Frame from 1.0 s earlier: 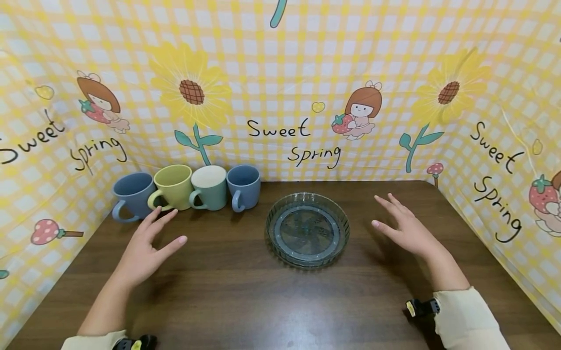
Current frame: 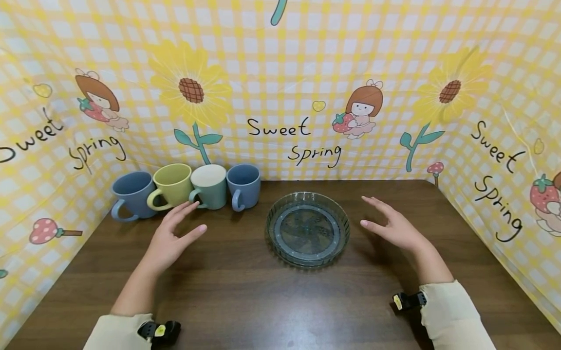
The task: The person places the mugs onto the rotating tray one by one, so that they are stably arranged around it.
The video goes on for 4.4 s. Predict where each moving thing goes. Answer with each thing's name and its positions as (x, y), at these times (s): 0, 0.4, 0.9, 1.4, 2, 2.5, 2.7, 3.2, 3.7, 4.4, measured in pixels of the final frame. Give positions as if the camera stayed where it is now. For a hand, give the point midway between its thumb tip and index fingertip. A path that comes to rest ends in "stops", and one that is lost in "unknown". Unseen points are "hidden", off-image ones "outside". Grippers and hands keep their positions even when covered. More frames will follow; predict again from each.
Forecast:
left hand: (195, 214) (204, 211) (214, 207) (221, 205) (231, 200) (230, 199) (226, 198) (222, 198) (218, 197) (218, 199)
right hand: (352, 209) (348, 210) (346, 213) (342, 214) (338, 213) (335, 216) stops

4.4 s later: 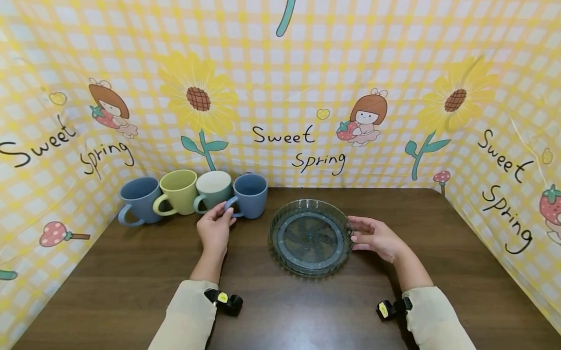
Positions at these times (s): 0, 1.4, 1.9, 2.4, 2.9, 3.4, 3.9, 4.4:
blue mug: (250, 195) (261, 193) (264, 190) (269, 191) (275, 193) (281, 192) (286, 193) (290, 193)
left hand: (222, 205) (229, 198) (231, 196) (234, 196) (239, 197) (245, 195) (250, 193) (255, 193)

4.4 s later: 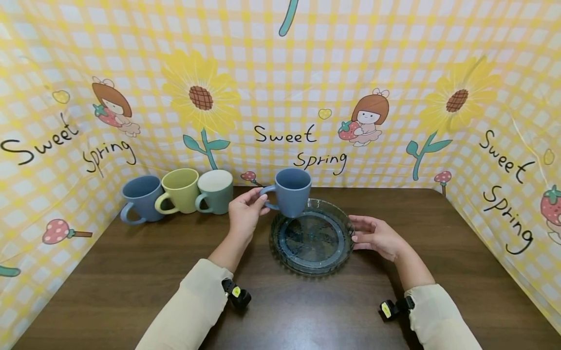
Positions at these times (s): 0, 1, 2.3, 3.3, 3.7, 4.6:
blue mug: (292, 193) (302, 195) (303, 201) (315, 202) stops
left hand: (257, 192) (268, 192) (272, 197) (267, 200) (261, 202) (245, 203)
right hand: (341, 227) (340, 227) (340, 228) (334, 216) (336, 217) (339, 223)

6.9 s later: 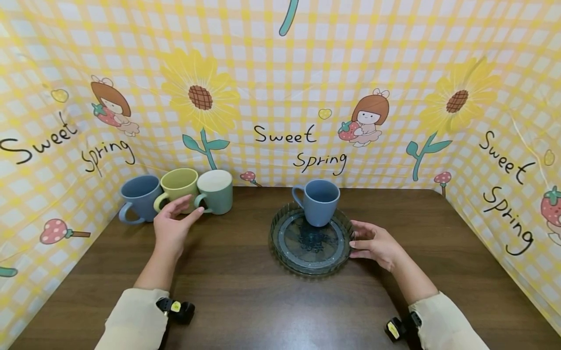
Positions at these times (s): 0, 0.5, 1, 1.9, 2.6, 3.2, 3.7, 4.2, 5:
teal mug with white interior: (215, 192) (215, 192) (215, 192) (215, 192) (217, 193) (222, 196) (227, 197) (234, 197) (242, 197)
left hand: (189, 201) (188, 202) (192, 202) (194, 199) (194, 201) (196, 204) (199, 205) (204, 205) (212, 203)

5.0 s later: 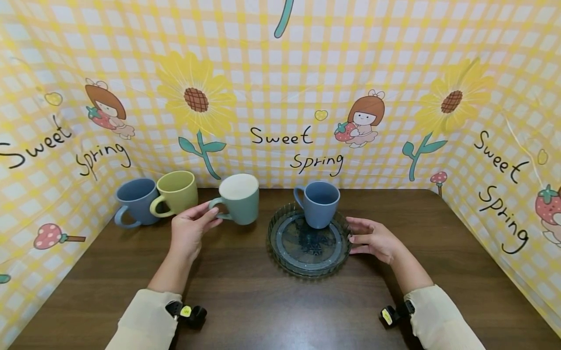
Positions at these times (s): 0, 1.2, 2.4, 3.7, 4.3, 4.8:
teal mug with white interior: (239, 199) (260, 198) (282, 204) (288, 211) stops
left hand: (209, 205) (228, 201) (249, 207) (259, 219) (258, 219) (251, 220)

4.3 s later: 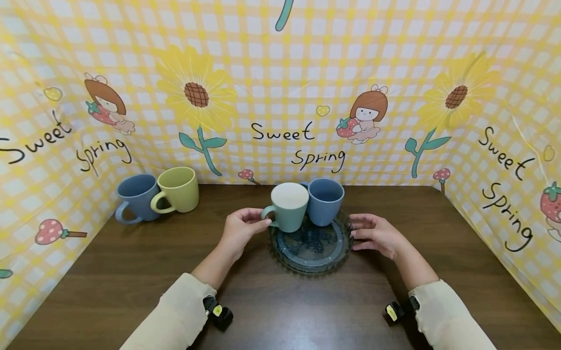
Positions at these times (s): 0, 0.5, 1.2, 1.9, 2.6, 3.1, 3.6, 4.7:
left hand: (259, 216) (252, 217) (237, 214) (223, 212) (209, 210) (201, 209) (183, 206) (160, 203)

